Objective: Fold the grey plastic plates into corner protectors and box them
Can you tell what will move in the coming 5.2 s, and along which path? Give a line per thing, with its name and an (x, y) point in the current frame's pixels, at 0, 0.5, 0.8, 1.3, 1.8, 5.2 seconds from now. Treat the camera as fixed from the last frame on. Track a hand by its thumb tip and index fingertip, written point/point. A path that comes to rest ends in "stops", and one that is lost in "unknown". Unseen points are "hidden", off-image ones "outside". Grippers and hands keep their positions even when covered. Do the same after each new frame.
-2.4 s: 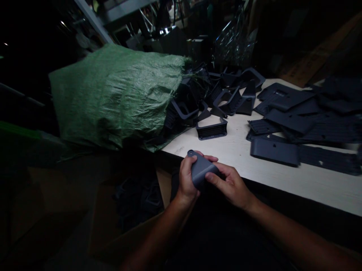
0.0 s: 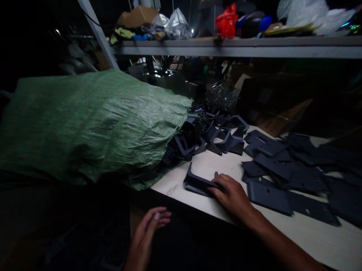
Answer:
ribbed grey plastic bracket: (201, 183) (193, 212) (179, 219) (196, 231) (201, 222) (188, 214)
grey plastic cover plate with keyhole: (269, 197) (269, 197) (261, 195) (244, 192) (233, 195) (193, 202)
left hand: (157, 212)/(165, 209) (184, 189)/(198, 187) (179, 203)/(190, 202) (183, 201)/(212, 215) (180, 195)/(204, 195) (175, 220)/(178, 216)
right hand: (211, 187)/(211, 187) (208, 236)/(204, 214) (259, 203)/(255, 182) (245, 201)/(246, 181) (239, 214)/(235, 190) unknown

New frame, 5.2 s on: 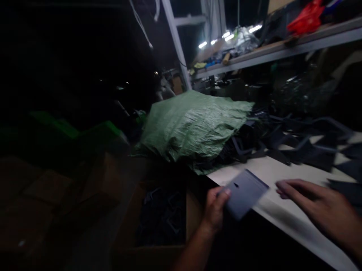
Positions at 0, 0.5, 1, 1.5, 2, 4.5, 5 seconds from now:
ribbed grey plastic bracket: (240, 197) (243, 210) (238, 213) (216, 204) (224, 194) hidden outside
grey plastic cover plate with keyhole: (245, 193) (248, 228) (247, 224) (225, 217) (223, 203) hidden outside
left hand: (230, 192)/(231, 195) (237, 192)/(250, 202) (238, 202)/(240, 200) (213, 190)/(216, 190) (218, 178)/(216, 178) unknown

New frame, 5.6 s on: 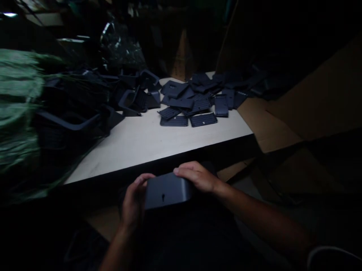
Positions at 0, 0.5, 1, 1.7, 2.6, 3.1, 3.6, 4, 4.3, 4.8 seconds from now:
ribbed grey plastic bracket: hidden hidden (178, 206) (182, 177) (130, 199) hidden hidden hidden hidden hidden
grey plastic cover plate with keyhole: (167, 190) (162, 176) (181, 202) (190, 187) (144, 196) hidden hidden hidden hidden hidden
ribbed grey plastic bracket: (71, 123) (71, 123) (71, 123) (71, 123) (71, 123) (71, 123) (71, 123) (71, 123) (71, 123) (76, 106)
left hand: (146, 176)/(156, 177) (159, 177)/(156, 178) (165, 176)/(174, 175) (176, 170)/(179, 164) (120, 191)/(127, 188) (92, 254)/(98, 254) unknown
right hand: (175, 170)/(183, 182) (192, 164)/(191, 167) (188, 198)/(183, 197) (186, 206)/(187, 171) (150, 175)/(152, 180) unknown

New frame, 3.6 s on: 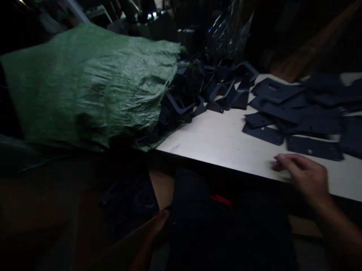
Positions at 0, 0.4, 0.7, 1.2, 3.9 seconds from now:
ribbed grey plastic bracket: (182, 107) (182, 107) (182, 107) (188, 90) (205, 130)
right hand: (278, 156)/(278, 160) (284, 155)/(280, 159) (288, 156)/(281, 160) (293, 157)/(281, 161) (317, 148)/(306, 147)

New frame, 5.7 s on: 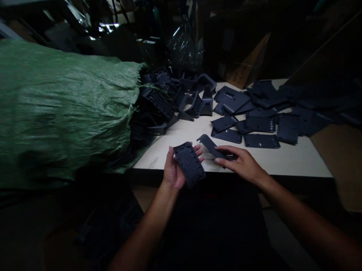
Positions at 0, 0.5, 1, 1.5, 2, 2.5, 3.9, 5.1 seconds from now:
ribbed grey plastic bracket: (189, 165) (186, 158) (186, 159) (188, 159) (203, 156) (202, 164) (210, 168) (198, 163)
grey plastic cover plate with keyhole: (214, 148) (194, 159) (194, 159) (196, 162) (213, 171) (210, 174) (214, 179) (199, 178)
left hand: (171, 145)/(191, 144) (177, 144)/(194, 142) (177, 144)/(196, 144) (180, 146)/(198, 144) (197, 151)/(209, 144) (196, 143)/(198, 149) (204, 156)/(196, 169) (198, 152)/(205, 154)
right hand: (216, 160)/(214, 149) (198, 177)/(197, 159) (196, 179)/(195, 160) (197, 182)/(196, 160) (212, 160)/(204, 156) (205, 178)/(204, 169) (212, 159)/(220, 174) (202, 188)/(203, 185)

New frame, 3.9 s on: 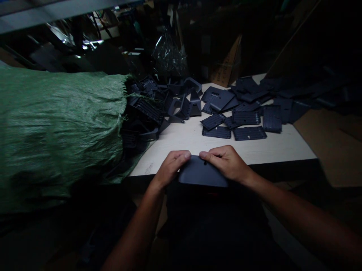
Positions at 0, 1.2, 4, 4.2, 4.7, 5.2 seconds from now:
ribbed grey plastic bracket: (199, 164) (189, 162) (157, 159) (168, 156) (182, 159) (182, 160)
grey plastic cover plate with keyhole: (203, 173) (190, 175) (160, 170) (170, 168) (184, 174) (182, 178)
small screwdriver: hidden hidden (228, 31) (211, 114) (200, 166) (202, 170)
left hand: (192, 153)/(188, 167) (188, 151)/(195, 152) (162, 168)/(167, 162) (175, 171)/(178, 162) (190, 177)/(185, 174) (186, 179)/(180, 178)
right hand: (200, 155)/(211, 169) (195, 184)/(196, 182) (233, 37)/(230, 34) (219, 121)/(208, 115) (206, 166)/(208, 176) (205, 175)/(203, 181)

